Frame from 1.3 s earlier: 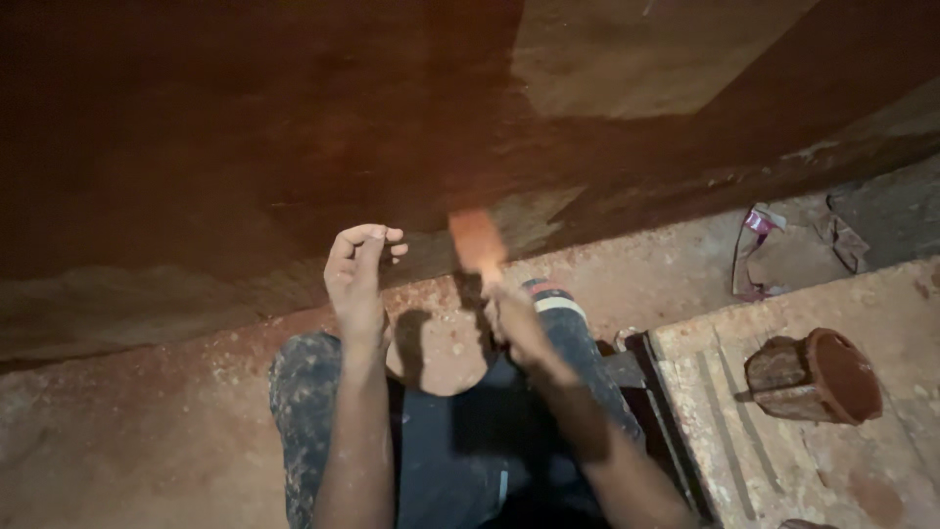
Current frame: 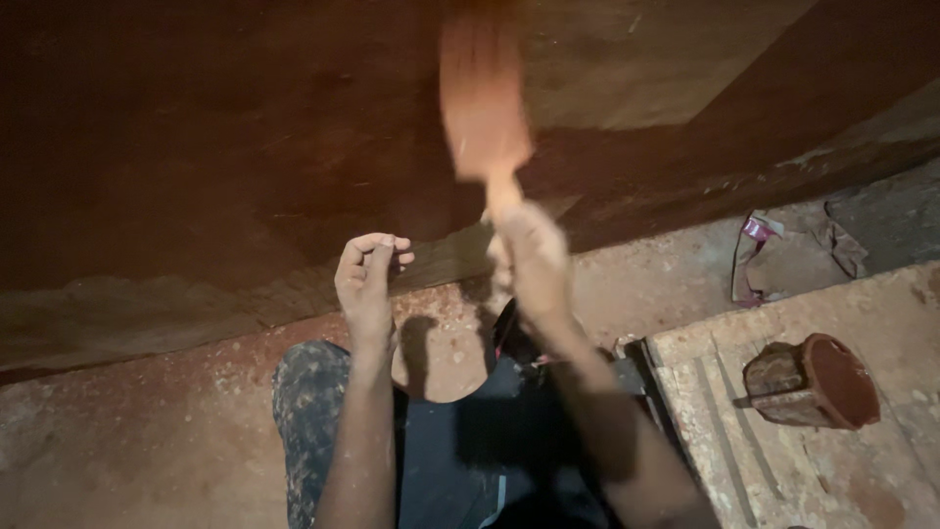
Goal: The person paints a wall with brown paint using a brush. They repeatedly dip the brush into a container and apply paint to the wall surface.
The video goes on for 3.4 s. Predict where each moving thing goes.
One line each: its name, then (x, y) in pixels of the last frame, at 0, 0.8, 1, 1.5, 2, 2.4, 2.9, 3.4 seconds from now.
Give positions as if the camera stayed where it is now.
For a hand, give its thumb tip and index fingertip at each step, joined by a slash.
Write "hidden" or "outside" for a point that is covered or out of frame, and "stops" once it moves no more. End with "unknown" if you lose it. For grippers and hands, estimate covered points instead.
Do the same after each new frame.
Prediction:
orange-handled flat paintbrush: (491, 135) (579, 69) (542, 100) (528, 169) (491, 264) (645, 90) (505, 243) (511, 191)
left hand: (385, 243)/(389, 239) (396, 246)/(400, 242) (396, 247)/(401, 243) (397, 244)/(401, 241) (396, 245)/(400, 241) (403, 247)/(407, 243) stops
right hand: (508, 223)/(491, 232) (579, 153)/(545, 159) (553, 198)/(532, 206) (542, 247)/(554, 215) (507, 279)/(502, 263) (610, 192)/(655, 135) (517, 282)/(513, 239) (524, 262)/(527, 217)

